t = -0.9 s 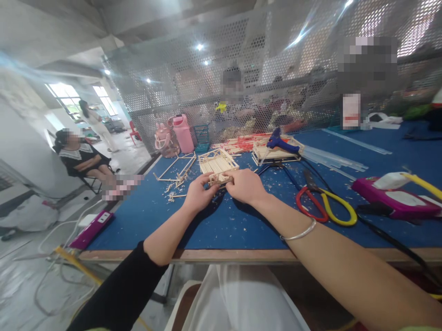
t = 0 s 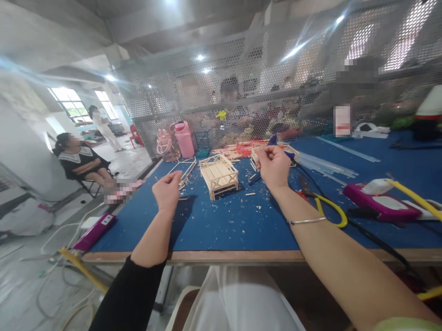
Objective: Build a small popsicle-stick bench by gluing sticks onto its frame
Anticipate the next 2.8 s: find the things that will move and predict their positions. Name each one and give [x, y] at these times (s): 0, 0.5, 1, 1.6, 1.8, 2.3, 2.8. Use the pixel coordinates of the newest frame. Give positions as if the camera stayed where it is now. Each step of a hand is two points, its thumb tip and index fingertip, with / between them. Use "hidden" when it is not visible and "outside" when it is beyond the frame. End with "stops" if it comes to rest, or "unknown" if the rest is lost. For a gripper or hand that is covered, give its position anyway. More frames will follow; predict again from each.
left hand: [180, 172]/[179, 173] [206, 207]/[209, 199] [213, 209]/[217, 210] [204, 203]/[204, 204] [208, 208]/[204, 193] [218, 224]/[204, 194] [201, 219]/[197, 197]
right hand: [256, 149]/[261, 155] [217, 205]/[212, 211] [215, 222]/[208, 210] [223, 217]/[226, 220] [219, 221]/[225, 222] [210, 221]/[214, 225] [223, 211]/[233, 228]

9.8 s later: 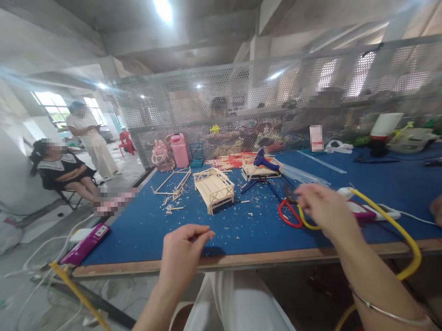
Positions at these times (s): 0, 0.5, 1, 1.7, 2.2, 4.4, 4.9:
small wooden stick bench: [214, 189] [213, 186] [216, 191] [215, 185] [218, 180] hidden [212, 209]
left hand: [211, 229]/[209, 232] [215, 200]/[215, 192] [201, 200]/[201, 197] [203, 197]/[200, 188] [201, 186]/[198, 180] unknown
right hand: [297, 189]/[291, 197] [232, 192]/[239, 198] [269, 155]/[267, 159] [232, 180]/[230, 171] [236, 176]/[238, 168] [228, 196]/[222, 197] [221, 196]/[217, 175]

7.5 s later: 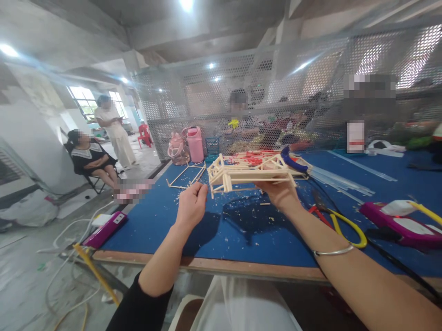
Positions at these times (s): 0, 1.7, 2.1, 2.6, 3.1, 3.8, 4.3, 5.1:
small wooden stick bench: hidden [245, 188] [246, 186] [244, 190] [246, 185] [249, 184] [255, 165] [222, 181]
left hand: [205, 186]/[205, 196] [213, 199]/[213, 199] [209, 203]/[210, 211] [217, 204]/[225, 213] [193, 202]/[195, 208] [211, 195]/[210, 211] [186, 196]/[186, 199] [208, 191]/[212, 186]

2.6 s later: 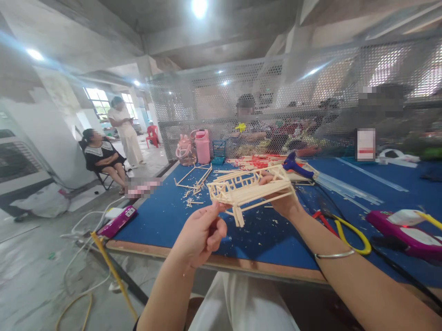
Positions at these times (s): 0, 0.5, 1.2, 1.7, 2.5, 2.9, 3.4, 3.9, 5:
small wooden stick bench: [250, 190] [252, 186] [255, 184] [262, 168] [229, 181] [224, 183] [219, 184] [216, 188] [214, 204]
left hand: [225, 200]/[231, 210] [203, 197]/[203, 203] [219, 193]/[217, 208] [194, 193]/[195, 196] [216, 190]/[220, 185] [201, 194]/[210, 185] [197, 192]/[203, 180] [198, 196]/[204, 182] [215, 197]/[221, 190]
right hand: [258, 186]/[263, 185] [268, 174]/[266, 181] [258, 184]/[264, 187] [263, 177]/[268, 173] [259, 190]/[266, 165] [275, 170]/[251, 179] [255, 180]/[245, 179] [278, 171]/[278, 175] [258, 176]/[255, 204]

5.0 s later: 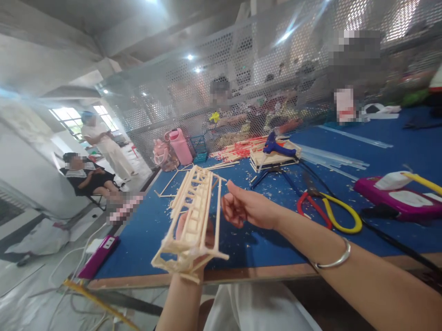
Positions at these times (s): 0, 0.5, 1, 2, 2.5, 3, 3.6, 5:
small wooden stick bench: [192, 219] [200, 199] [207, 183] [203, 173] [203, 174] [203, 173] [213, 166] [197, 173]
right hand: [225, 182]/[231, 212] [210, 173]/[217, 176] [233, 183]/[227, 170] [233, 185]/[231, 183] [225, 175]/[230, 179] [232, 172]/[233, 167] [228, 172]/[227, 170] [226, 167]/[224, 167]

